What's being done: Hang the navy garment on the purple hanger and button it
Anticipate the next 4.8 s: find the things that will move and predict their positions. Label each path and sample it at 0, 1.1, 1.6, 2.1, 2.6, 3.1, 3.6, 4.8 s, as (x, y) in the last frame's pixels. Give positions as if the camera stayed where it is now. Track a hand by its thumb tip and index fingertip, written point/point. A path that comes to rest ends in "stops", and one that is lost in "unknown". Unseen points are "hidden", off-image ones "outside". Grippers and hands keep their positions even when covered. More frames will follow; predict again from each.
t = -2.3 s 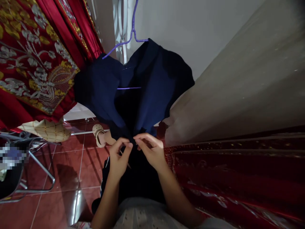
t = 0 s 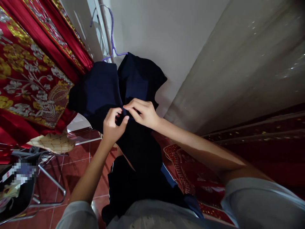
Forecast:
navy garment: (130, 122) (128, 113) (128, 112) (127, 113) (127, 112) (128, 112) (129, 110) (138, 107)
left hand: (126, 115)/(123, 112) (129, 68)/(126, 74) (112, 59)/(111, 69) (114, 65)/(113, 74) (110, 69)/(111, 78) (122, 72)/(120, 77) (123, 72)/(121, 77) (99, 109)/(98, 113)
right hand: (128, 109)/(123, 111) (122, 61)/(128, 69) (121, 98)/(126, 91) (116, 87)/(124, 89) (129, 88)/(133, 92) (116, 63)/(123, 80) (118, 73)/(125, 82) (123, 125)/(126, 126)

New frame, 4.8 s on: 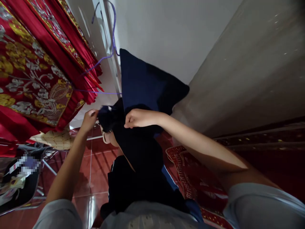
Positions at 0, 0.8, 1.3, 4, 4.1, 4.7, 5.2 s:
navy garment: (141, 107) (134, 119) (136, 117) hidden (106, 131) (118, 114) (129, 110)
purple hanger: (114, 53) (114, 53) (127, 39) hidden (80, 100) (81, 47) (105, 52)
left hand: (101, 108)/(100, 112) (100, 120)/(98, 122) (90, 103)/(95, 100) unknown
right hand: (124, 125)/(127, 126) (134, 76)/(133, 78) (153, 75)/(161, 77) (142, 175)/(123, 153) (136, 119)/(127, 105) (162, 26)/(164, 49) (184, 51)/(176, 64)

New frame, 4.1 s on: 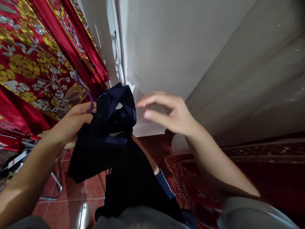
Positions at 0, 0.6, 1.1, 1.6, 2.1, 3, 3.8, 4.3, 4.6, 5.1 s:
navy garment: (112, 130) (124, 116) (133, 114) (136, 116) (135, 119) (131, 120) (131, 120) (129, 119) (127, 122) (139, 133)
purple hanger: (91, 102) (98, 58) (116, 63) stops
left hand: (95, 121)/(104, 113) (81, 94)/(74, 79) (124, 130)/(124, 122) (131, 134)/(130, 123) (125, 139)/(125, 123) (134, 138)/(134, 138) (131, 81)/(128, 75) (106, 62)/(102, 64) unknown
right hand: (140, 121)/(133, 109) (166, 48)/(167, 65) (184, 67)/(177, 77) (137, 133)/(138, 130) (131, 137)/(131, 138) (137, 125)/(138, 129) (129, 75)/(136, 78) (129, 101)/(132, 105) (128, 113)/(132, 115) (124, 128)/(122, 113)

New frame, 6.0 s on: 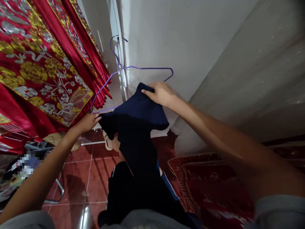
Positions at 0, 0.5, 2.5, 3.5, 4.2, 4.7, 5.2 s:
navy garment: (134, 127) (133, 125) (136, 113) (112, 137) (128, 117) (125, 124) (141, 125)
purple hanger: (120, 69) (121, 68) (118, 66) (104, 102) (128, 68) stops
left hand: (103, 118)/(99, 122) (91, 115)/(88, 122) (99, 74)/(99, 83) (131, 96)/(132, 90) (116, 123)/(112, 120) (115, 138)/(116, 138) (138, 145)/(139, 142)
right hand: (142, 91)/(145, 95) (141, 94)/(146, 97) (182, 66)/(161, 77) (130, 113)/(131, 94) (145, 99)/(153, 64) (134, 139)/(139, 141) (138, 138)/(143, 146)

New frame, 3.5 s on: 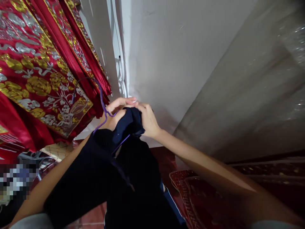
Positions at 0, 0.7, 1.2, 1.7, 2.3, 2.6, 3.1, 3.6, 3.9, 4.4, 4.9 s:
navy garment: (112, 149) (128, 128) (125, 134) (142, 136) (138, 136) (136, 136) (138, 137) (131, 136) (130, 131) (133, 134) (130, 136)
purple hanger: (105, 113) (129, 82) stops
left hand: (132, 109)/(134, 103) (116, 133)/(112, 130) (115, 149)/(115, 149) (139, 158)/(140, 154) (139, 154)/(139, 155) (139, 154)/(140, 156) (139, 156)/(140, 157) (138, 158)/(139, 161) (142, 156)/(144, 156) (129, 101)/(130, 104) (84, 109)/(86, 114)
right hand: (131, 124)/(132, 105) (146, 111)/(153, 79) (134, 150)/(139, 152) (139, 150)/(143, 159) (139, 153)/(140, 155) (139, 151)/(140, 154) (140, 152)/(139, 152) (135, 115)/(134, 117) (133, 95)/(134, 98) (134, 102)/(130, 104) (131, 131)/(129, 133)

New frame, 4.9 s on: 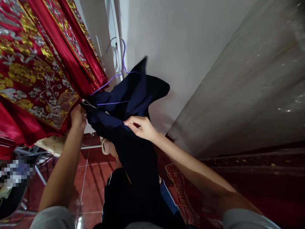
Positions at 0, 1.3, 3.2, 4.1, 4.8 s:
navy garment: (126, 130) (128, 134) (147, 114) (108, 144) (123, 120)
purple hanger: (123, 72) (123, 72) (137, 37) (80, 119) (100, 58)
left hand: (79, 103)/(81, 108) (95, 128)/(92, 133) (112, 80)/(119, 73) (80, 126)/(81, 130) (101, 127)/(107, 118)
right hand: (127, 125)/(126, 127) (140, 103)/(146, 105) unknown

